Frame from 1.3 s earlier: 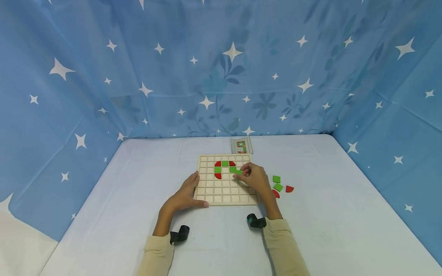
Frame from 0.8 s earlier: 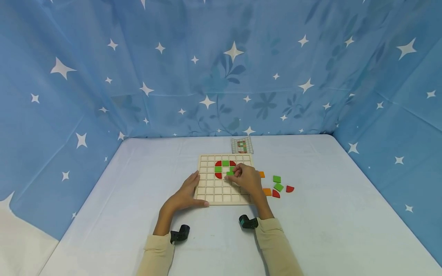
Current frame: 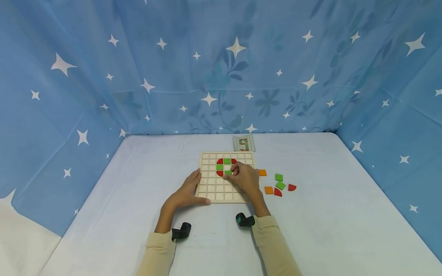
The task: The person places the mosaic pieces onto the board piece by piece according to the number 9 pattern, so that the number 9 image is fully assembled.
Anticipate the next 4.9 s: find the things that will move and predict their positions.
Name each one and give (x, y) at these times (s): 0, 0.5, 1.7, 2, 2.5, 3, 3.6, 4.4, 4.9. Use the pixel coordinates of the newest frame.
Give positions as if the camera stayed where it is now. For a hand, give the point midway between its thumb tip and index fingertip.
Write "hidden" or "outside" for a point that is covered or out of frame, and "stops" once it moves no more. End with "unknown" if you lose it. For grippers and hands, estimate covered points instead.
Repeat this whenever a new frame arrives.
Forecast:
right hand: (231, 175) (232, 175) (232, 174) (232, 174) (233, 174) (237, 170) (249, 167) (281, 169) (282, 174)

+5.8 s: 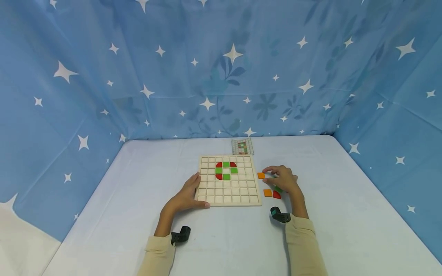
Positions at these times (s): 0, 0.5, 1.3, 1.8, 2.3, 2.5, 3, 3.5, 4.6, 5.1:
orange square tile: (261, 176) (262, 176) (265, 169) (260, 169) (252, 170) (248, 171) (241, 173) (237, 175) stops
right hand: (268, 176) (268, 176) (271, 170) (266, 170) (257, 171) (252, 172) (246, 173) (241, 175) stops

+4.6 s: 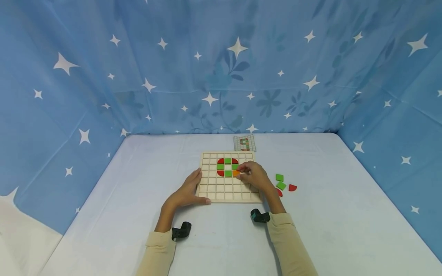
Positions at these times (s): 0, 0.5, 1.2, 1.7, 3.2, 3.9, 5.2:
right hand: (240, 173) (241, 173) (241, 174) (242, 174) (271, 164) (282, 173) (282, 178)

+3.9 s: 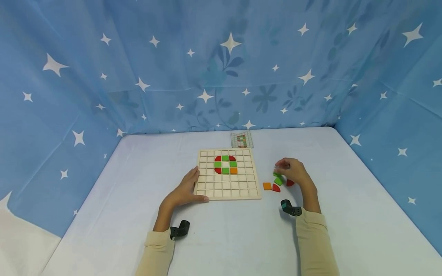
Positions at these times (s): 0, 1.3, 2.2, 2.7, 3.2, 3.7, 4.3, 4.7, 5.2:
green square tile: (277, 174) (278, 174) (274, 172) (267, 170) (252, 171) (243, 173) (237, 177) stops
right hand: (280, 169) (279, 174) (278, 174) (271, 170) (255, 172) (246, 175) (240, 177) stops

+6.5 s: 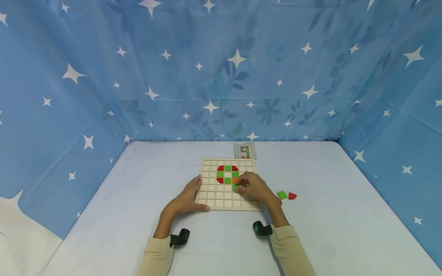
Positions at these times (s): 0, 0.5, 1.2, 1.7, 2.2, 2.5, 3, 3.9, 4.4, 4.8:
right hand: (239, 188) (240, 186) (254, 178) (271, 177) (284, 185) (289, 191) (288, 196) (285, 195) (284, 192) (285, 188)

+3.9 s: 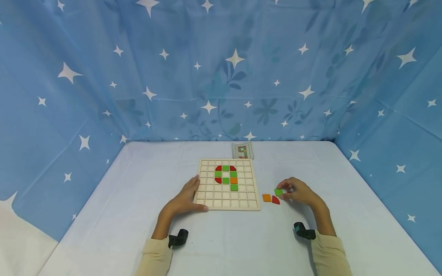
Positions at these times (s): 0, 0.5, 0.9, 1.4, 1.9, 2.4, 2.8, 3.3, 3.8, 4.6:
green square tile: (279, 192) (279, 189) (279, 186) (277, 184) (270, 182) (258, 184) (251, 186) (242, 189) (237, 191) (235, 193)
right hand: (283, 194) (282, 191) (282, 187) (281, 187) (273, 185) (261, 185) (254, 189) (245, 191) (240, 193) (238, 196)

